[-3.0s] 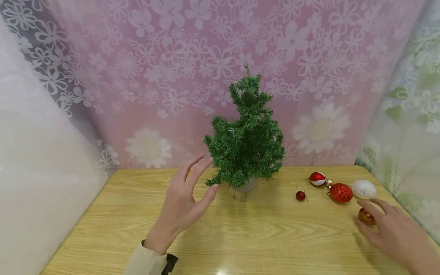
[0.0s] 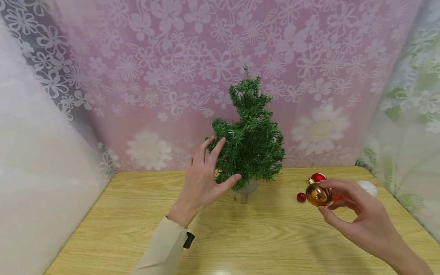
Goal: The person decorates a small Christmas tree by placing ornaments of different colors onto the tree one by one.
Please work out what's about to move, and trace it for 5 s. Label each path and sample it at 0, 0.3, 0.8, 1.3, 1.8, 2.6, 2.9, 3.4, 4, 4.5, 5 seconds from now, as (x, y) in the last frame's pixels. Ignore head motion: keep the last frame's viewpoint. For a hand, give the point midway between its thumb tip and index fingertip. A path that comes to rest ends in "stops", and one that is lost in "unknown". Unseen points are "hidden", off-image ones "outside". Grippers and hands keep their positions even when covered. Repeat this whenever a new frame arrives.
shiny gold ball ornament: (319, 195) (310, 190) (302, 187) (296, 185) (287, 182) (277, 187) (279, 188) (288, 193) (283, 198) (253, 195) (255, 182)
right hand: (325, 199) (316, 196) (306, 194) (300, 188) (292, 187) (280, 191) (281, 191) (281, 194) (267, 195) (266, 182) (265, 170)

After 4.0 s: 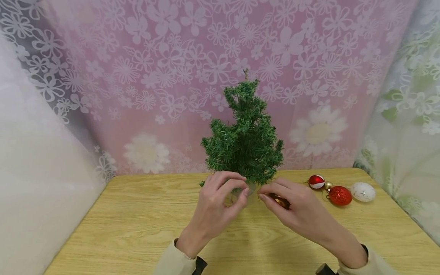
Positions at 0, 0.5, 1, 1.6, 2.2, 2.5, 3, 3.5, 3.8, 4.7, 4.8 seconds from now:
shiny gold ball ornament: (280, 201) (250, 198) (251, 185) (257, 172) (247, 153) (249, 152) (247, 155) (244, 156) stops
left hand: (251, 189) (245, 187) (243, 173) (243, 155) (241, 134) (241, 132) (243, 136) (244, 134) (249, 130) (248, 133) (246, 133)
right hand: (264, 198) (263, 185) (262, 172) (264, 151) (261, 134) (259, 132) (254, 139) (267, 143) (289, 150) (328, 171) (330, 175)

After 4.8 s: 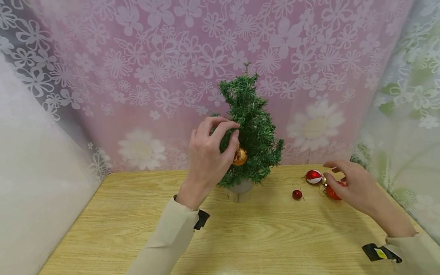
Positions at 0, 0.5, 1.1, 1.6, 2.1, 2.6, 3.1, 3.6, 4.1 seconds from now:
large textured red ball ornament: (333, 192) (335, 190) (335, 191) (336, 194) (334, 191) (329, 184) (322, 183) (322, 185) hidden
left hand: (243, 129) (239, 134) (233, 138) (229, 139) (227, 140) (225, 139) (219, 136) (218, 131) (226, 162)
right hand: (328, 171) (332, 182) (333, 189) (334, 194) (331, 190) (327, 183) (323, 183) (321, 187) (314, 187)

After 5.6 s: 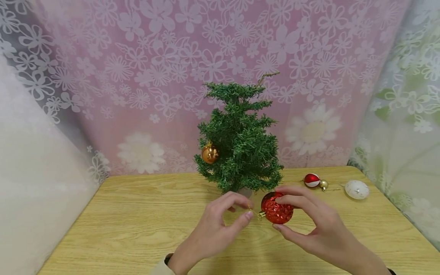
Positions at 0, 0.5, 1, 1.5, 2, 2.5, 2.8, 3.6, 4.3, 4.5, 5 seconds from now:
large textured red ball ornament: (278, 209) (282, 214) (285, 222) (280, 223) (249, 231) (249, 227) (254, 221) (257, 197) (233, 152) (232, 144) (230, 140)
left hand: (258, 211) (254, 212) (254, 212) (258, 212) (257, 213) (255, 211) (256, 203) (253, 174) (228, 122) (226, 114) (229, 113)
right hand: (280, 213) (277, 215) (275, 221) (265, 219) (271, 216) (271, 212) (272, 204) (268, 175) (244, 129) (240, 118) (240, 114)

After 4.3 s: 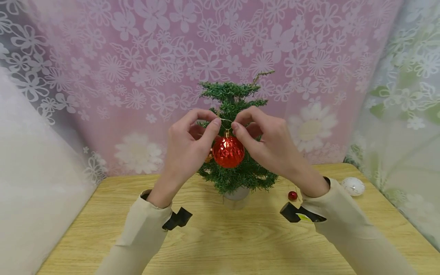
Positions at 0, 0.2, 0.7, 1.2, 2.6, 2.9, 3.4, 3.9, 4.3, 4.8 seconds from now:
large textured red ball ornament: (228, 151) (227, 143) (226, 139) (220, 142) (206, 129) stops
left hand: (224, 122) (221, 114) (225, 113) (222, 115) (246, 167) (240, 170) (236, 176) (229, 175) (221, 171) (220, 169)
right hand: (240, 128) (236, 117) (236, 113) (243, 120) (319, 171) (308, 182) (297, 196) (294, 199) stops

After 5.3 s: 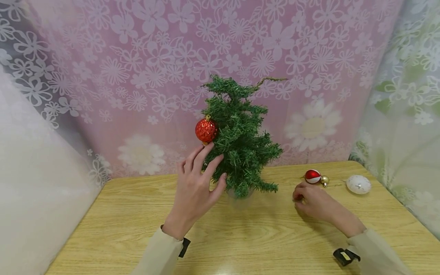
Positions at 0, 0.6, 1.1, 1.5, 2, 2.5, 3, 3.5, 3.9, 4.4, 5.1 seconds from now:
small dark red ball ornament: (300, 198) (303, 202) (302, 202) (299, 202) (292, 205) (279, 213) (267, 222) (272, 224) (277, 226) (278, 230) (254, 230)
left hand: (228, 165) (228, 162) (229, 171) (237, 197) (246, 211) (253, 222) (258, 224) (250, 220) (250, 221) (251, 220) (251, 216)
right hand: (298, 203) (302, 204) (302, 205) (302, 207) (295, 210) (282, 221) (271, 230) (271, 231) (272, 228) (267, 227) (270, 219)

